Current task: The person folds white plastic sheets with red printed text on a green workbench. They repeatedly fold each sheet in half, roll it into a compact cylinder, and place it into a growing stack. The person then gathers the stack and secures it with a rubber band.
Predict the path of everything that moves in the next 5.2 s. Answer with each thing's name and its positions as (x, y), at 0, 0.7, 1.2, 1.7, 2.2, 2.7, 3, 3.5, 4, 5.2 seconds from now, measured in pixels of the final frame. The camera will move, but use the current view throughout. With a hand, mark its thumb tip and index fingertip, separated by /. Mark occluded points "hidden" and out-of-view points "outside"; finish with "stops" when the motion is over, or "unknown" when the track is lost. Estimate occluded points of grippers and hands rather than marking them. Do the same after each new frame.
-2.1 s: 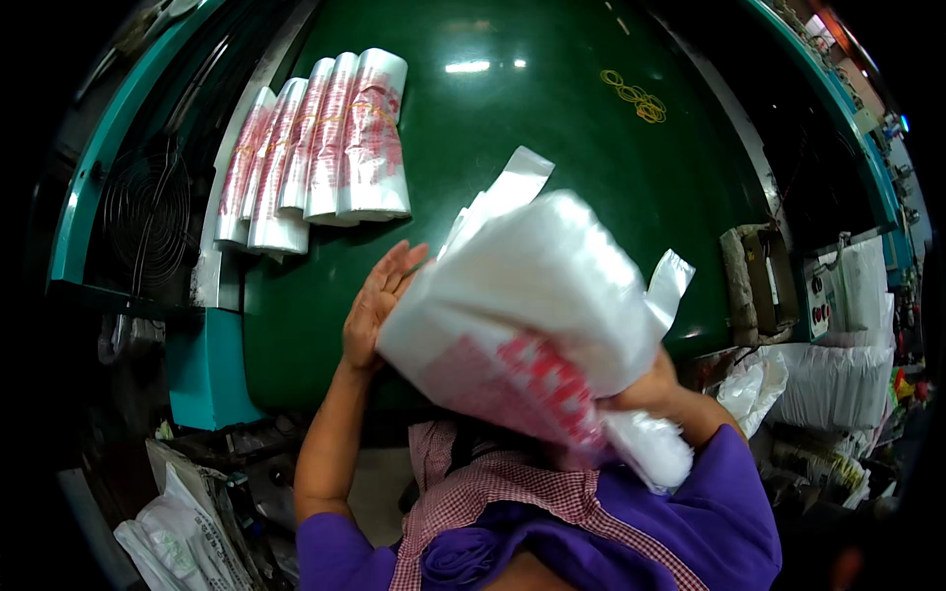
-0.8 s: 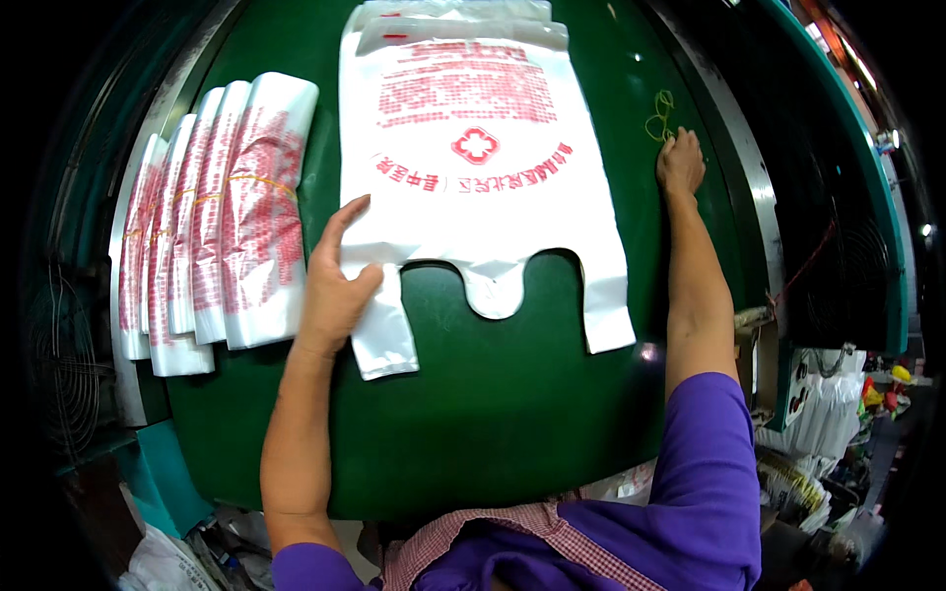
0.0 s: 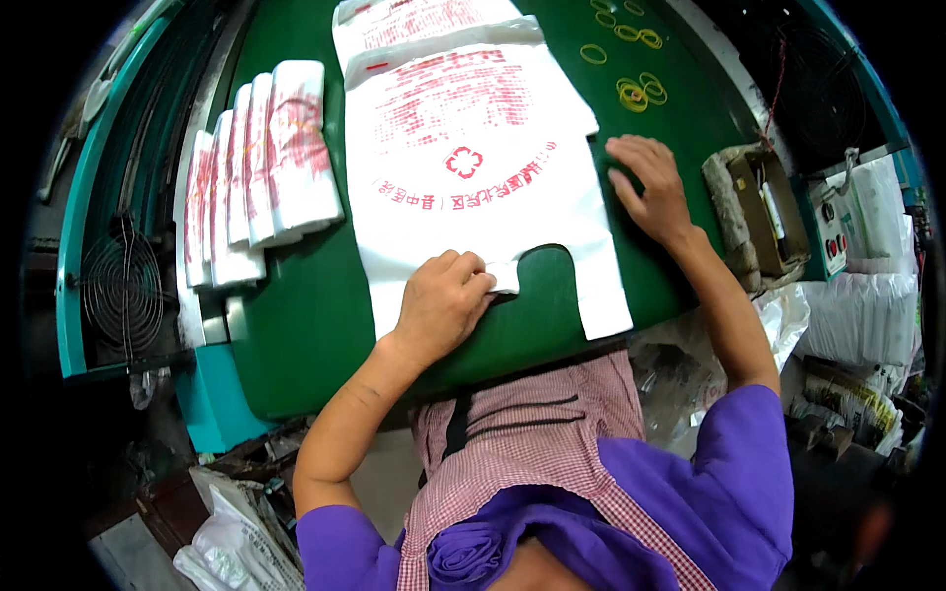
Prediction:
stack of white bags with red print: (473, 170) (507, 207) (499, 199) (493, 189) (509, 273) (497, 275) (502, 298) (501, 301) (423, 257) (366, 148)
left hand: (482, 295)/(486, 282) (411, 292)/(413, 281) (454, 338)/(483, 318) (443, 297)/(459, 251) (415, 335)/(436, 315) (417, 293)/(440, 276) (440, 359)/(463, 319) (464, 311)/(459, 260) (371, 267)/(374, 235) (345, 167)/(324, 135)
right hand: (616, 182)/(611, 154) (592, 326)/(584, 314) (491, 276)/(491, 244) (491, 297)/(485, 233) (559, 259)/(530, 217) (557, 281)/(520, 278) (536, 355)/(527, 304) (596, 119)/(603, 107) (638, 73)/(653, 76) (360, 152)/(364, 120)

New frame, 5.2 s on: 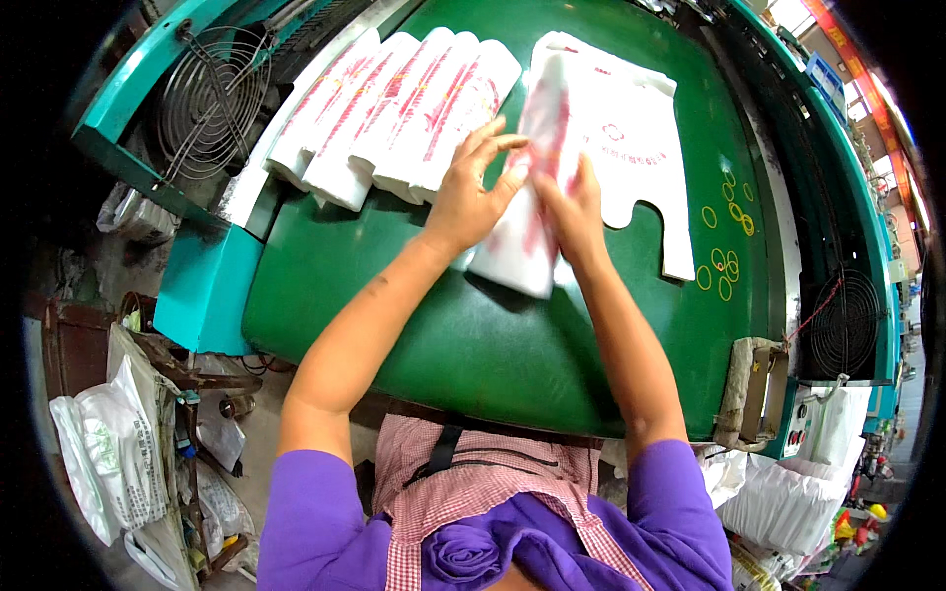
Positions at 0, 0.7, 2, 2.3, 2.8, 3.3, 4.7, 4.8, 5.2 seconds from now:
stack of white bags with red print: (535, 177) (489, 113) stops
stack of white bags with red print: (621, 133) (603, 234) (593, 293) (600, 287) (609, 304) (578, 368) (607, 331) (618, 317) (577, 382)
left hand: (526, 183)/(531, 145) (484, 379)/(518, 328) (560, 389)/(584, 376) (591, 325)/(614, 298) (553, 343)/(578, 332) (549, 373)/(570, 369) (574, 332)/(580, 297) (562, 317)/(572, 278) (504, 340)/(514, 297)
right hand: (535, 179)/(546, 153) (581, 358)/(587, 326) (627, 360)/(637, 326) (602, 371)/(630, 321) (687, 378)/(649, 356) (636, 397)/(616, 382) (620, 328)/(629, 302) (647, 320)/(657, 297) (662, 416)/(656, 356)

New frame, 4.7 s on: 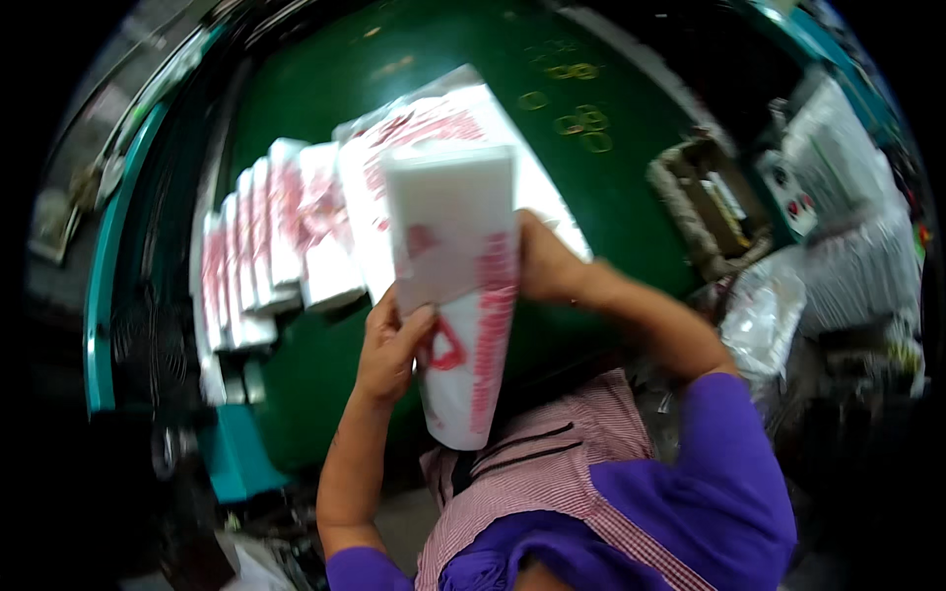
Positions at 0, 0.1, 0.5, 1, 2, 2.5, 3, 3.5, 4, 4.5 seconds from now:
stack of white bags with red print: (455, 288) (433, 276) (439, 351) (416, 213) (332, 203) stops
stack of white bags with red print: (525, 170) (525, 170) (525, 170) (525, 170) (435, 253) (470, 262) (478, 238) (469, 240) (463, 244) (455, 239)
yellow rubber band: hidden hidden (454, 322) (427, 200) hidden hidden hidden hidden hidden hidden
left hand: (429, 310)/(426, 278) (404, 309)/(407, 271) (414, 350)/(399, 315) (345, 245)/(327, 215) (463, 433)/(463, 375) (431, 388)/(435, 370) (472, 375)/(502, 338) (495, 366)/(519, 324) (467, 279)/(458, 287) (456, 309)/(472, 276)
right hand: (475, 273)/(462, 248) (463, 255)/(450, 231) (497, 332)/(439, 290) (426, 230)/(424, 180) (524, 358)/(508, 331) (629, 340)/(605, 320) (498, 310)/(499, 290) (515, 297)/(496, 267) (505, 282)/(487, 242) (537, 352)/(524, 303)

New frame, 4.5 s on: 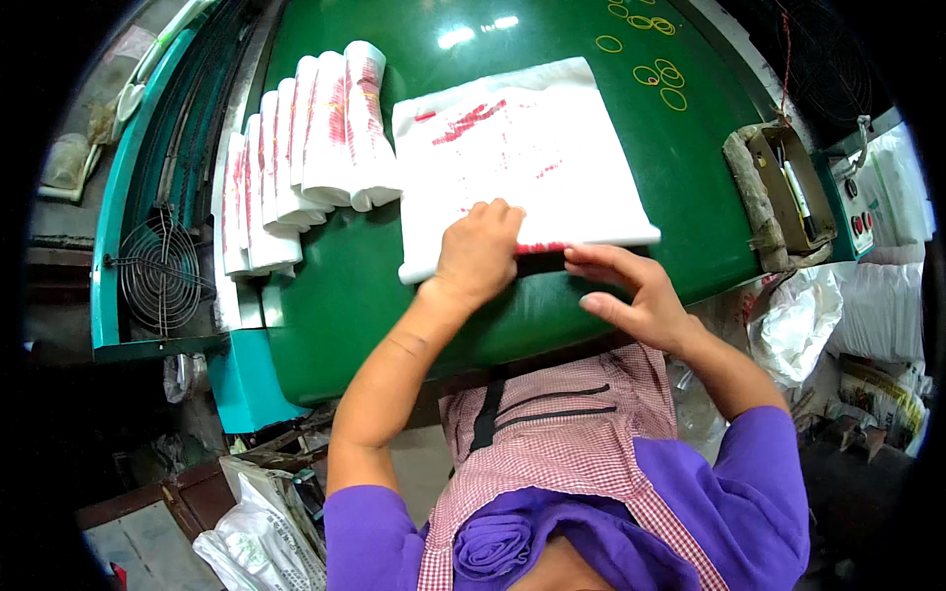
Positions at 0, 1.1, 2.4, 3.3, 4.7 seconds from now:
stack of white bags with red print: (370, 124) (370, 124) (370, 124) (370, 124) (342, 122)
stack of white bags with red print: (517, 170) (524, 260) (449, 230) (314, 207) (375, 114)
yellow rubber band: hidden hidden (686, 112) (323, 205) hidden
left hand: (497, 248)/(518, 214) (515, 301)/(525, 276) (443, 235)/(461, 213) (329, 188)/(328, 168) (333, 193)/(295, 171)
right hand: (584, 309)/(575, 252) (607, 315)/(589, 250) (684, 113)/(694, 118) (276, 186)/(306, 180) (346, 154)/(383, 99)

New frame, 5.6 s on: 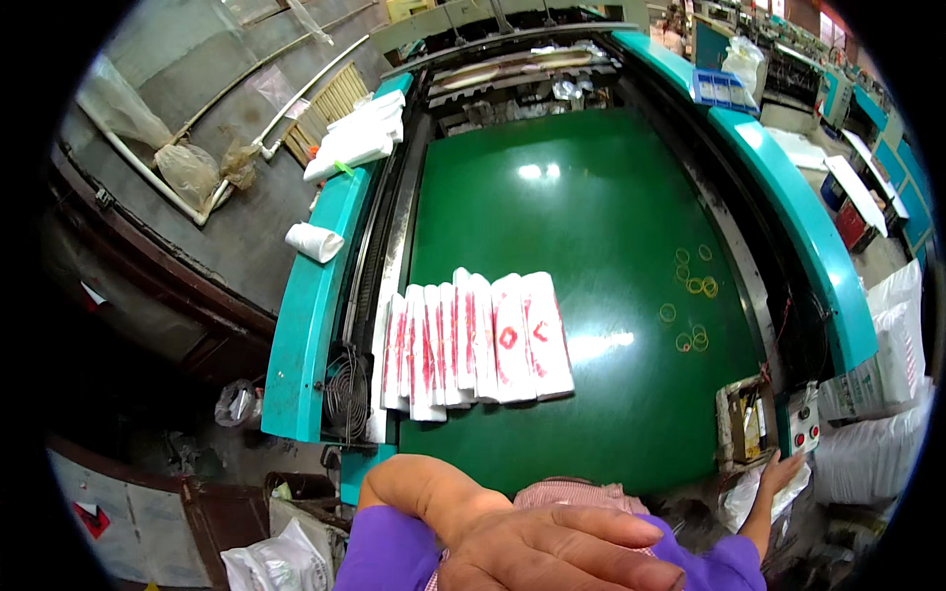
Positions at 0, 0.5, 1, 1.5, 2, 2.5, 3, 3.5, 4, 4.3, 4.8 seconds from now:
left hand: outside outside outside/(646, 562) (493, 560)/(502, 513) (361, 579)/(357, 557) outside/(270, 584) (269, 572)/(263, 562) outside unknown
right hand: (782, 450)/(804, 448) (782, 444)/(801, 434) (783, 448)/(803, 436) (565, 431)/(555, 408) (390, 491)/(375, 476) (398, 494)/(378, 477) outside outside outside outside (797, 574)/(800, 569)

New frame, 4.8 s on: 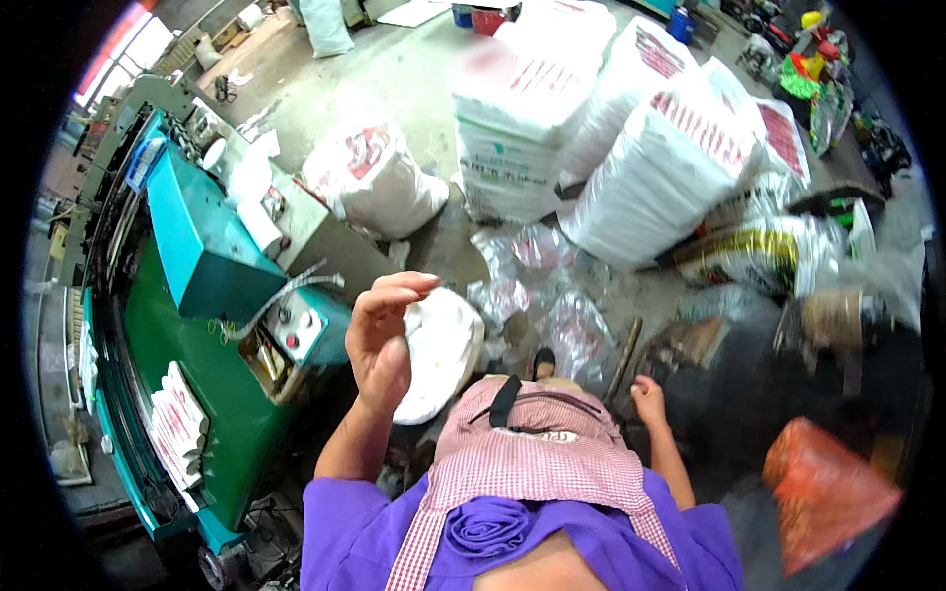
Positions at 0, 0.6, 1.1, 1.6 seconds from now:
white sack of bundled bags: (520, 126) (520, 126) (527, 171) (529, 187)
left hand: (401, 347)/(411, 293) (445, 97)/(429, 87) (450, 89)/(456, 88) (457, 95)/(457, 98)
right hand: (633, 388)/(636, 378) (600, 104)/(618, 111) (606, 132)/(600, 129) (572, 105)/(575, 112)

